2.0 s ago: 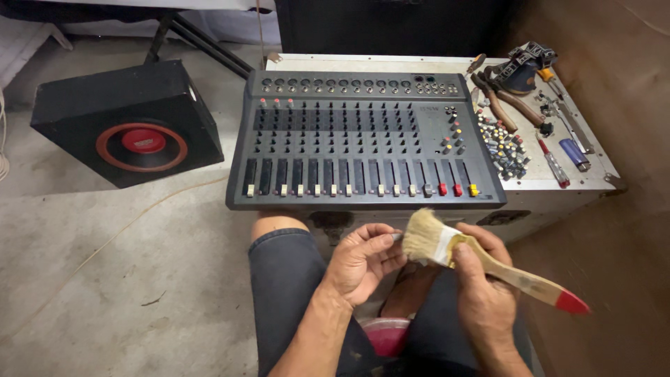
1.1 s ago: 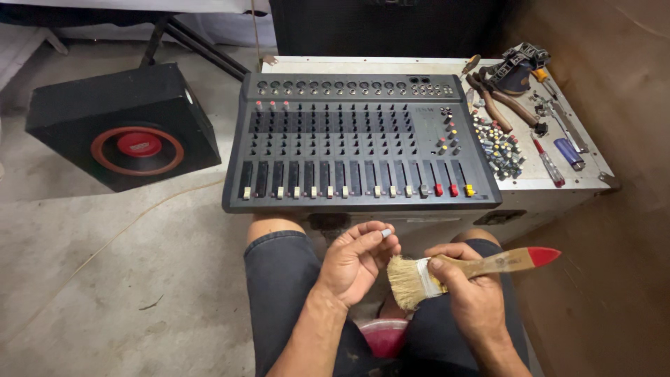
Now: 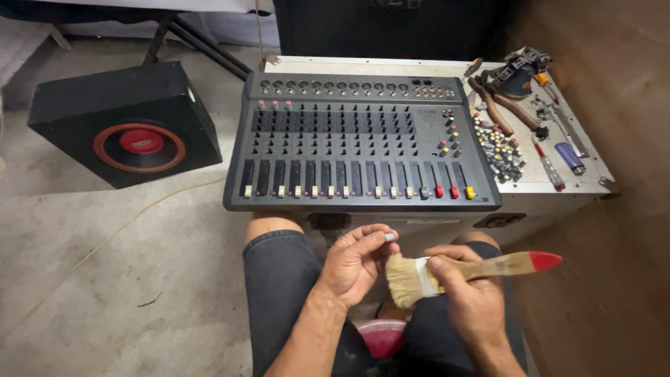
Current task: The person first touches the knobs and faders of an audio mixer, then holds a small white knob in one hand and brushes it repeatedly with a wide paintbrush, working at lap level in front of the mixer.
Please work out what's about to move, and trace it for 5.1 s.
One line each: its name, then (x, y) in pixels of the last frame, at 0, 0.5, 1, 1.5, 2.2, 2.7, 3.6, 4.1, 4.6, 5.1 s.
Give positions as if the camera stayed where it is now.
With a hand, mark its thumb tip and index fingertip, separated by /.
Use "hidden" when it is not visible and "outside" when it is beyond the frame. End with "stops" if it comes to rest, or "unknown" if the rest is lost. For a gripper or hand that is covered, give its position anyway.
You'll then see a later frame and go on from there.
wide wooden paintbrush with red tip: (466, 270) (465, 269) (454, 263) (429, 258) (447, 257) (446, 263) (436, 268) (436, 265) (437, 261) (443, 260)
small whitish-grey mixer knob with red core: (389, 238) (384, 231) (365, 234) (360, 239) (361, 235) (359, 236) (366, 245) (365, 240) (360, 234) (363, 234)
left hand: (376, 236)/(384, 230) (376, 235)/(380, 227) (356, 237)/(358, 229) (353, 241)/(355, 233) (350, 236)/(356, 230) (348, 239)/(350, 231) (355, 243)/(360, 238) (354, 241)/(359, 236) (351, 235)/(353, 229) (354, 239)/(355, 232)
right hand: (435, 261)/(430, 255) (437, 258)/(431, 252) (435, 248)/(427, 236) (407, 254)/(401, 245) (422, 258)/(416, 247) (420, 255)/(417, 240) (409, 269)/(404, 262) (410, 267)/(406, 259) (413, 259)/(410, 247) (417, 256)/(414, 246)

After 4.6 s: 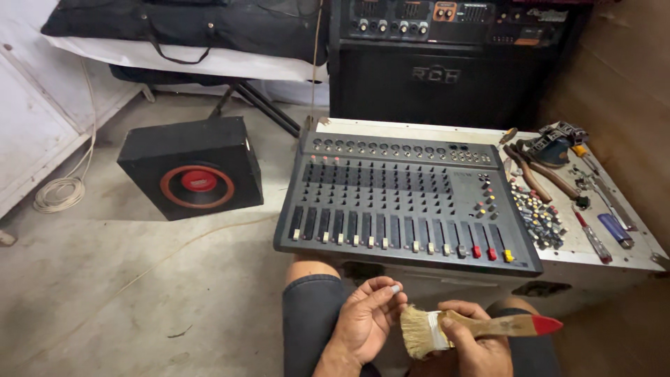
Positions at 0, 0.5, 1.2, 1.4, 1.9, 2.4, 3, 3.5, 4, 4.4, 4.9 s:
wide wooden paintbrush with red tip: (473, 328) (481, 327) (491, 326) (476, 324) (471, 329) (482, 331) stops
right hand: (448, 322)/(444, 309) (452, 319)/(449, 308) (463, 311)/(464, 294) (449, 315)/(447, 299) (440, 321)/(439, 308) (451, 321)/(449, 308) stops

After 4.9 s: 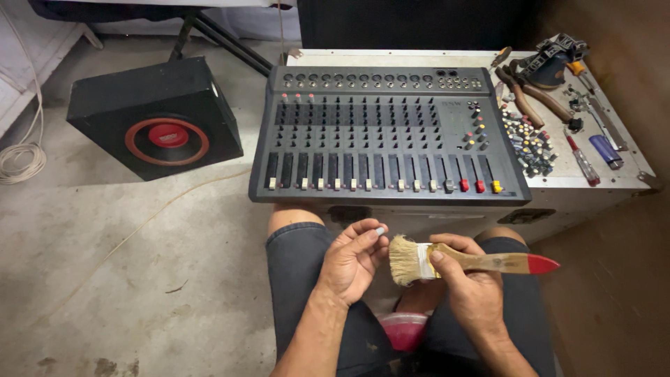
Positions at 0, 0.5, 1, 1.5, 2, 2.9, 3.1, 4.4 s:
wide wooden paintbrush with red tip: (466, 262) (460, 264) (456, 263) (458, 264) (463, 264) (471, 260) (470, 261) (464, 231)
small whitish-grey mixer knob with red core: (379, 230) (379, 233) (378, 234) (381, 236) (382, 238) (393, 234) (390, 233) (426, 226)
left hand: (370, 234)/(372, 225) (370, 236)/(374, 226) (370, 236)/(370, 229) (371, 239)/(373, 232) (374, 240)/(375, 231) (384, 238)/(386, 230) (382, 236)/(384, 228) (415, 225)/(421, 219)
right hand: (437, 254)/(435, 241) (432, 256)/(431, 243) (429, 256)/(427, 244) (430, 256)/(428, 244) (436, 256)/(434, 242) (441, 256)/(437, 248) (441, 256)/(438, 247) (450, 228)/(461, 196)

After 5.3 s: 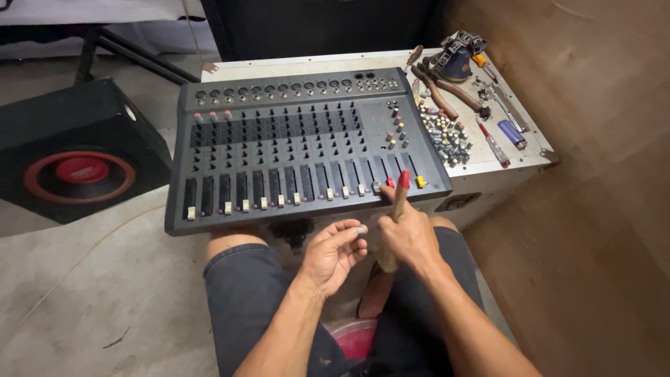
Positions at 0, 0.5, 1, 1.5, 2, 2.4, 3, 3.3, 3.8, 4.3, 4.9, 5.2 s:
wide wooden paintbrush with red tip: (395, 218) (424, 211) (436, 211) (444, 207) (452, 195) (408, 215) (412, 210) (401, 212) (406, 198) (433, 214) (437, 229) (437, 230)
small whitish-grey mixer knob with red core: (361, 229) (358, 230) (361, 235) (363, 234) (365, 232) (366, 233) (364, 232) (364, 232) (364, 230) (358, 230) (349, 227) (348, 230)
left hand: (351, 231)/(355, 225) (348, 231)/(351, 225) (351, 234)/(355, 229) (354, 234)/(357, 229) (355, 233)/(358, 227) (356, 235)/(359, 228) (355, 233)/(357, 227) (355, 234)/(357, 227) (355, 231)/(357, 224) (347, 232)/(349, 224) (341, 231)/(344, 223) (339, 232)/(341, 226)
right hand: (384, 219)/(386, 184) (409, 212)/(412, 192) (427, 214)/(429, 179) (434, 209)/(432, 180) (438, 196)/(436, 189) (399, 216)/(396, 183) (399, 212)/(399, 193) (392, 215)/(390, 183) (394, 202)/(395, 186) (430, 202)/(417, 195) (423, 223)/(417, 212) (426, 222)/(419, 212)

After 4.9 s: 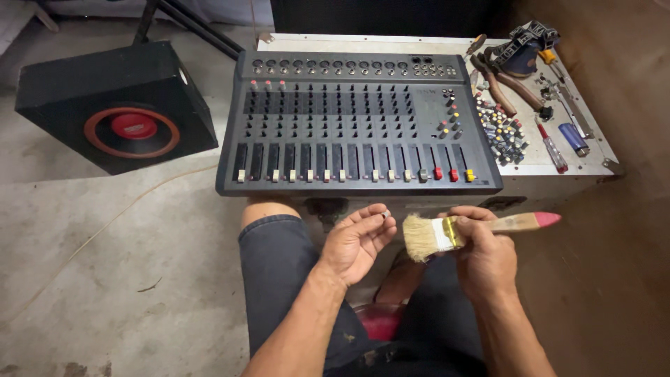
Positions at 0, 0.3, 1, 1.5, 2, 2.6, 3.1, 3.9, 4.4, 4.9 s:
wide wooden paintbrush with red tip: (477, 229) (477, 230) (459, 236) (465, 239) (471, 238) (471, 239) (470, 239) (481, 240) (476, 245) (463, 250)
right hand: (464, 220)/(458, 209) (467, 220)/(460, 209) (442, 224)/(437, 214) (446, 232)/(440, 222) (454, 229)/(450, 218) (455, 231)/(450, 219) (453, 230)/(448, 218) (465, 231)/(462, 209) (455, 239)/(453, 220) (442, 240)/(436, 229)

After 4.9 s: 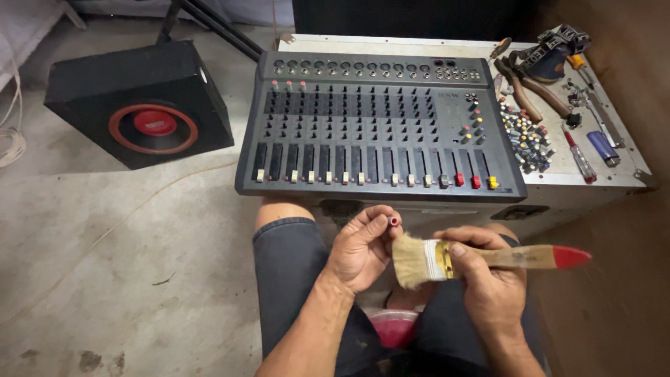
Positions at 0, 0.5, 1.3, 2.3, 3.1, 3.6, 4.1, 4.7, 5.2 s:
wide wooden paintbrush with red tip: (483, 259) (442, 281) (484, 263) (479, 261) (480, 259) (475, 255) (478, 258) (486, 254) (461, 261)
right hand: (461, 247)/(455, 235) (403, 265)/(405, 238) (451, 245)/(452, 227) (441, 246)/(436, 235) (444, 243)/(440, 236) (438, 243)/(436, 232) (450, 242)/(446, 223) (460, 238)/(458, 218) (432, 251)/(427, 237)

